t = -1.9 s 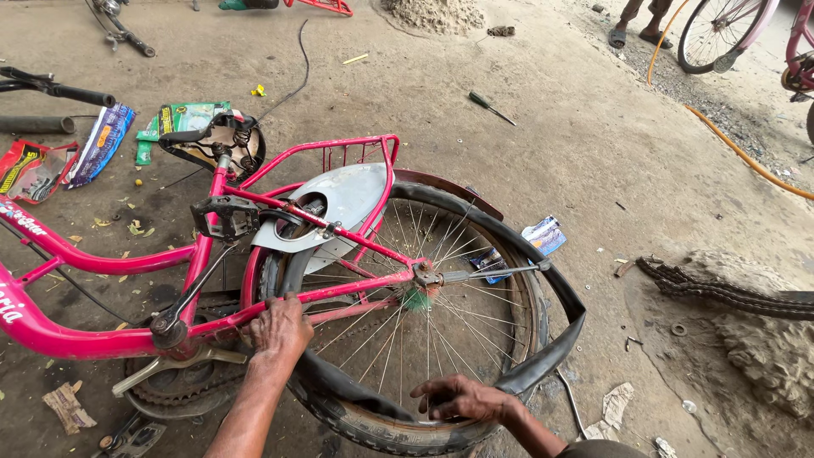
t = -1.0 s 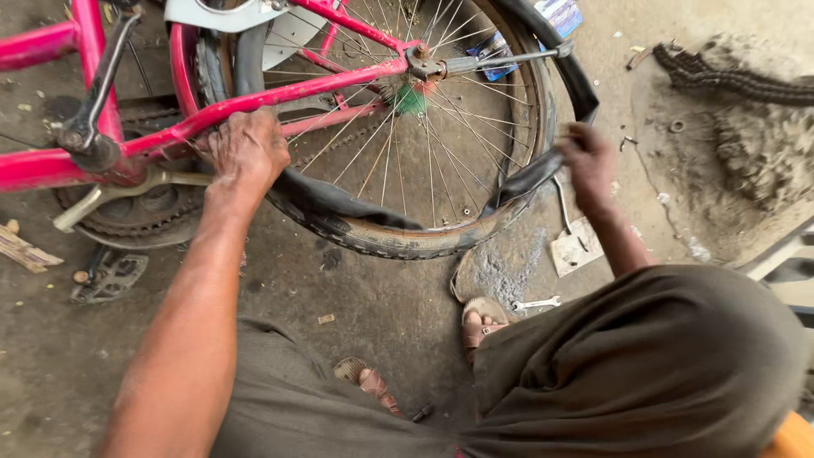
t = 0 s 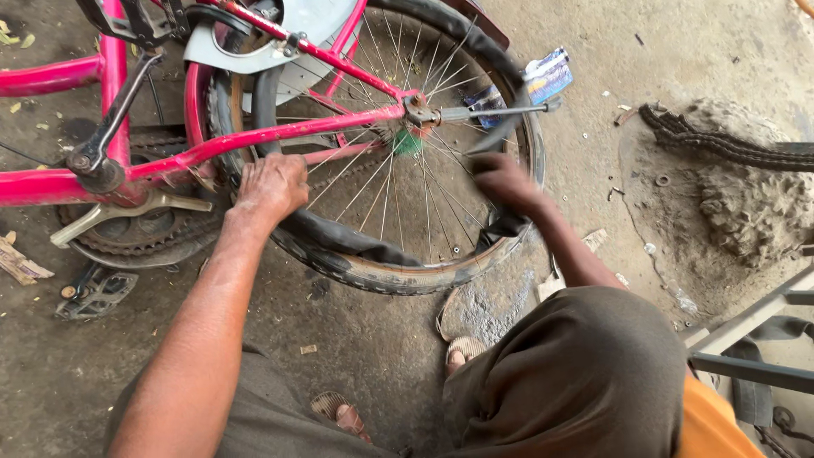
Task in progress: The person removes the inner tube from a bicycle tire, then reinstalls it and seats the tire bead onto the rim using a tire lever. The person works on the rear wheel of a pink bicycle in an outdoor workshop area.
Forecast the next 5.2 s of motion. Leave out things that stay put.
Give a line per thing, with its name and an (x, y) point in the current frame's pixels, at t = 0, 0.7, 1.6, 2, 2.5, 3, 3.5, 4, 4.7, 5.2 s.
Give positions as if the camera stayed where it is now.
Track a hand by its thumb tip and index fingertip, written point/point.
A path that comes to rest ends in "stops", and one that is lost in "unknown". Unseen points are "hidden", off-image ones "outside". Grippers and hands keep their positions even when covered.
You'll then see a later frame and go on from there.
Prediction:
black rubber inner tube: (504, 224) (420, 283) (416, 254) (417, 260) (322, 236) (298, 223) (288, 218) (274, 210) (474, 135) (470, 125)
spoked rear bicycle wheel with tire: (397, 137) (385, 150) (386, 143) (387, 145) (385, 144) (386, 143) (384, 142) (379, 140) (375, 147) (389, 148)
left hand: (296, 184)/(298, 177) (334, 199)/(350, 181) (368, 251)/(368, 234) (389, 310)/(380, 269) (389, 297)/(393, 268) (391, 297)/(423, 263) (422, 310)/(420, 282) (494, 252)/(482, 244) (501, 268)/(482, 232) (385, 173)/(381, 170)
right hand: (473, 183)/(463, 177) (477, 245)/(474, 222) (462, 263)/(464, 252) (462, 267)/(457, 256) (466, 295)/(450, 256) (472, 280)/(461, 278) (521, 190)/(516, 184) (497, 172)/(516, 131) (512, 134)/(515, 129) (476, 231)/(473, 207)

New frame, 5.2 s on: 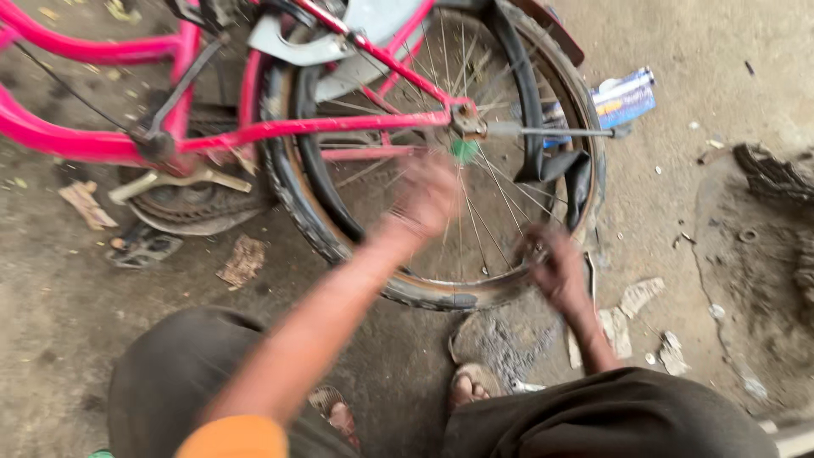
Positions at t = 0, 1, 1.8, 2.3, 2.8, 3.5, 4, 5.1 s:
black rubber inner tube: (532, 134) (421, 255) (369, 228) (343, 195) (346, 182) (345, 175) (439, 237) (340, 190)
left hand: (435, 173)/(432, 170) (371, 219)/(405, 194) (427, 311)/(433, 268) (413, 293)/(433, 274) (462, 296)/(476, 287) (357, 167)/(353, 125) (421, 243)/(430, 206) (422, 287)/(443, 264)
right hand: (521, 247)/(521, 220) (567, 262)/(544, 230) (510, 292)/(516, 268) (527, 294)/(516, 274) (523, 289)/(519, 276) (502, 294)/(489, 272) (580, 252)/(562, 219) (522, 283)/(518, 266)

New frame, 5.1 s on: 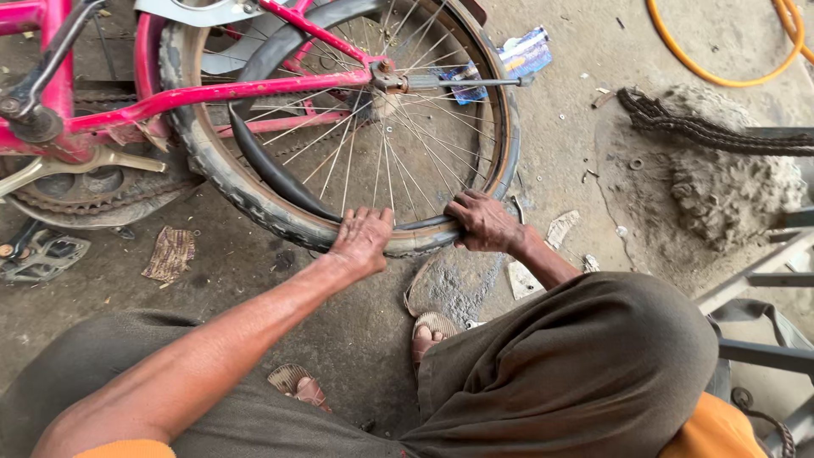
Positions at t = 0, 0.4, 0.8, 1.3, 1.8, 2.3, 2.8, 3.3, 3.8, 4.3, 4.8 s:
black rubber inner tube: (267, 168) (275, 168) (279, 164) (301, 139) (332, 197) (300, 160) (312, 137) (315, 139) (324, 120) (349, 123) (298, 166)
left hand: (366, 253)/(383, 228) (397, 257)/(394, 241) (420, 246)/(424, 224) (341, 209)/(345, 206) (338, 212)/(321, 189) (336, 265)/(344, 219) (353, 248)/(367, 225) (390, 259)/(404, 233) (341, 167)/(340, 128) (367, 161)/(376, 147) (361, 222)/(370, 212)
right hand: (457, 233)/(451, 217) (467, 247)/(465, 232) (447, 245)/(427, 220) (478, 214)/(457, 202) (432, 248)/(423, 215) (430, 260)/(431, 219) (444, 249)/(438, 229) (449, 236)/(444, 237) (434, 247)/(412, 224) (481, 228)/(459, 201) (442, 252)/(436, 221)

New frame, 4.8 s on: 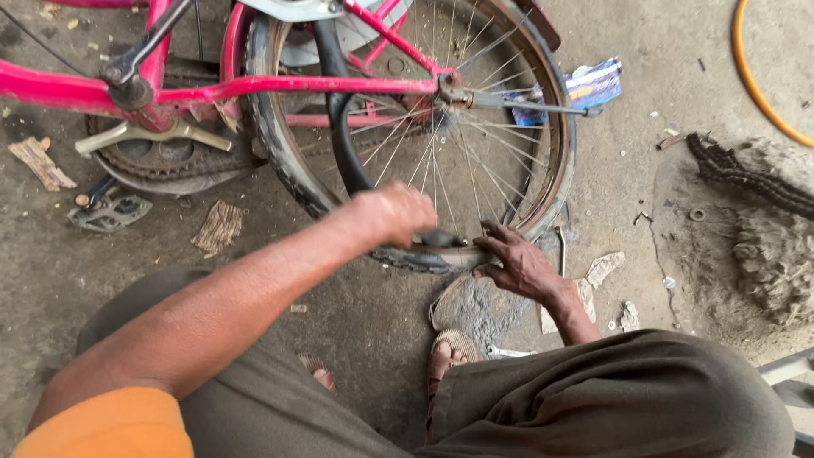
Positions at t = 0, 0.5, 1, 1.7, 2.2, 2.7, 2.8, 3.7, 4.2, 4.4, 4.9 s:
black rubber inner tube: (350, 165) (364, 180) (330, 168) (346, 142) (358, 141) (377, 149) (364, 158) (329, 169) (330, 165) (336, 169) (371, 205)
left hand: (401, 230)/(412, 222) (314, 134)/(334, 124) (358, 263)/(388, 224) (375, 240)/(394, 231) (439, 273)/(449, 231) (406, 207)/(420, 178) (400, 206)/(411, 180) (381, 265)/(394, 218) (377, 258)/(387, 229) (392, 258)/(407, 231) (443, 280)/(466, 244)
right hand: (477, 273)/(475, 241) (443, 249)/(442, 229) (438, 244)/(439, 230) (452, 255)/(452, 250) (454, 269)/(457, 255) (476, 249)/(474, 226) (455, 248)/(454, 223) (457, 241)/(453, 239) (452, 247)/(451, 244) (457, 248)/(459, 245) (487, 233)/(504, 248)

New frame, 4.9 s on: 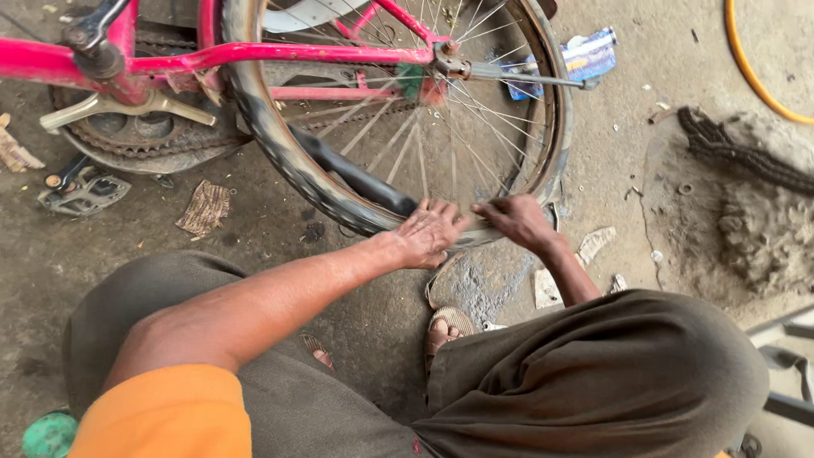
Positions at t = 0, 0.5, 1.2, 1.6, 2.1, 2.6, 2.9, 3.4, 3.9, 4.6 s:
black rubber inner tube: (362, 182) (420, 210) (433, 216) hidden hidden hidden hidden hidden hidden hidden
left hand: (437, 257)/(460, 220) (373, 251)/(421, 205) (385, 239)/(405, 212) (393, 248)/(415, 228) (417, 255)/(415, 213) (380, 246)/(366, 190) (416, 253)/(414, 209) (317, 154)/(236, 123) (318, 159)/(303, 160) (320, 154)/(316, 169)
right hand: (481, 209)/(496, 224) (445, 226)/(446, 212) (459, 228)/(458, 224) (459, 239)/(467, 237) (462, 239)/(459, 219) (466, 239)/(464, 217) (442, 236)/(436, 222) (424, 237)/(418, 229) (365, 179)/(366, 172) (362, 190)/(361, 174)

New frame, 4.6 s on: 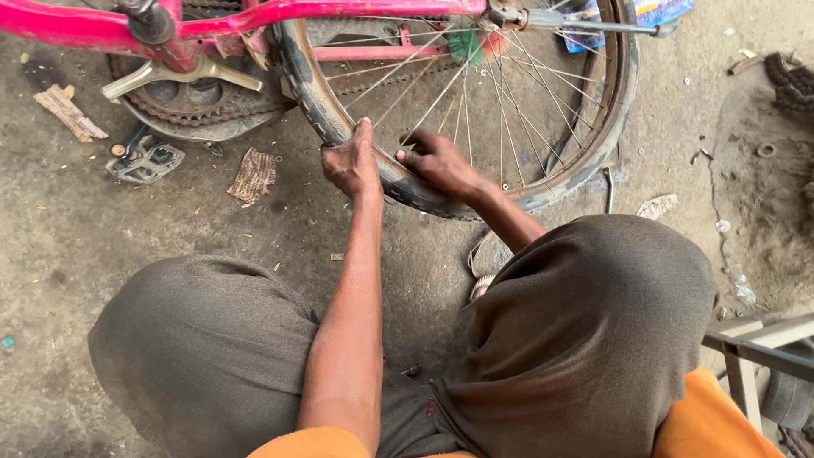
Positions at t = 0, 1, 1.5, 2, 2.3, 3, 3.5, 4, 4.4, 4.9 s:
spoked rear bicycle wheel with tire: (471, 45) (469, 43) (471, 46) (470, 46) (470, 42) (458, 45) (443, 44) (442, 42) (443, 43) (438, 47)
left hand: (364, 119)/(359, 135) (366, 125)/(360, 143) (368, 126)/(364, 146) (366, 123)/(352, 141) (365, 125)/(352, 140) (540, 165)/(531, 123) (532, 200)/(523, 175) (506, 208)/(493, 187) (498, 211)/(486, 190) (484, 218)/(474, 196)
right hand: (406, 155)/(404, 139) (414, 163)/(406, 156) (414, 161)/(409, 160) (432, 175)/(406, 164) (429, 178)/(402, 167) (569, 160)/(575, 158) (561, 167)/(558, 163) (581, 142)/(571, 140) (591, 120)/(581, 121) (601, 101)/(583, 120)

